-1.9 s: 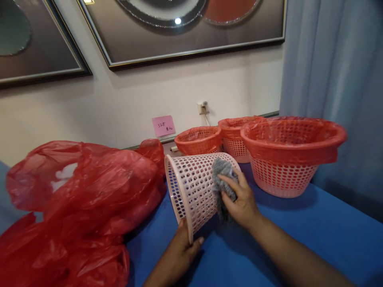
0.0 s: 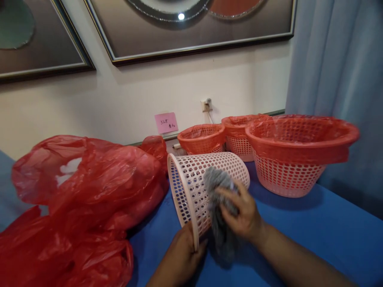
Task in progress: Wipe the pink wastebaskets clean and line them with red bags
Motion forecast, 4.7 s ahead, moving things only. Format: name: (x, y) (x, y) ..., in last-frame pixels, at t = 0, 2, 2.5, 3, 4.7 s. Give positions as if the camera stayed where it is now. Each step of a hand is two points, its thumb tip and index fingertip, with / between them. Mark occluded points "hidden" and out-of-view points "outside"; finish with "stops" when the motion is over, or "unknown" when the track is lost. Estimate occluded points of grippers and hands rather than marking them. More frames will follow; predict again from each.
gray cleaning cloth: (221, 207) (243, 197) (239, 195) (223, 200) (218, 222)
right hand: (224, 206)/(217, 189) (243, 180)/(241, 167) (238, 183)/(236, 171) (225, 208)/(217, 192) (219, 230)/(209, 214)

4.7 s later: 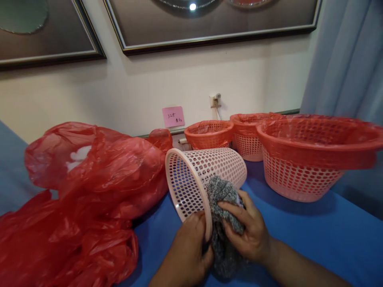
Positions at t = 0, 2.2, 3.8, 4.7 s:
gray cleaning cloth: (226, 219) (258, 194) (239, 206) (225, 225)
right hand: (226, 227)/(217, 211) (254, 173)/(254, 163) (241, 202)/(236, 184) (229, 244)/(216, 229)

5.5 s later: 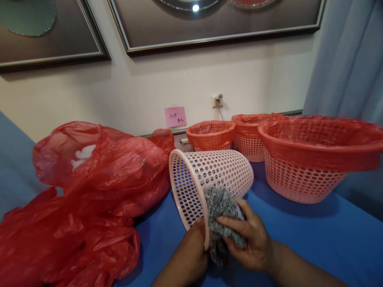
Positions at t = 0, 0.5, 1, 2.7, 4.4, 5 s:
gray cleaning cloth: (223, 221) (240, 191) (253, 193) (255, 196) (254, 199) (219, 232)
right hand: (227, 238)/(216, 221) (241, 196)/(238, 180) (252, 178)/(251, 166) (255, 180)/(252, 168) (253, 186)/(248, 174) (225, 261)/(209, 248)

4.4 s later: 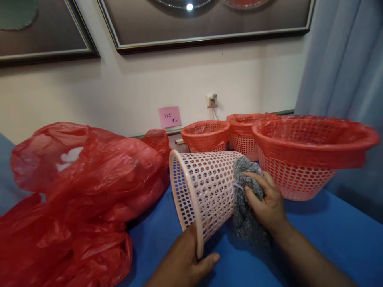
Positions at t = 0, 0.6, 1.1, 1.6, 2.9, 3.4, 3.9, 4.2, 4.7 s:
unlined pink perforated wastebasket: hidden (210, 191) (214, 189) (209, 191) hidden hidden hidden (205, 189) (217, 187)
gray cleaning cloth: (249, 199) (214, 234) (233, 201) (254, 198) (240, 197) (255, 196) (219, 226) (217, 242) (234, 203)
right hand: (247, 186)/(243, 174) (220, 264)/(203, 252) (236, 213)/(228, 195) (253, 179)/(250, 168) (242, 202)/(238, 186) (253, 175)/(253, 166) (231, 251)/(212, 234) (231, 254)/(212, 242) (235, 221)/(229, 201)

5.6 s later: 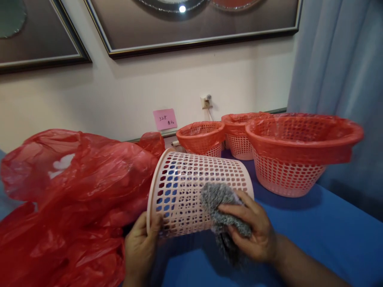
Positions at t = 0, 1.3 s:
gray cleaning cloth: (225, 214) (257, 211)
right hand: (233, 223)/(222, 205) (245, 180)/(239, 172)

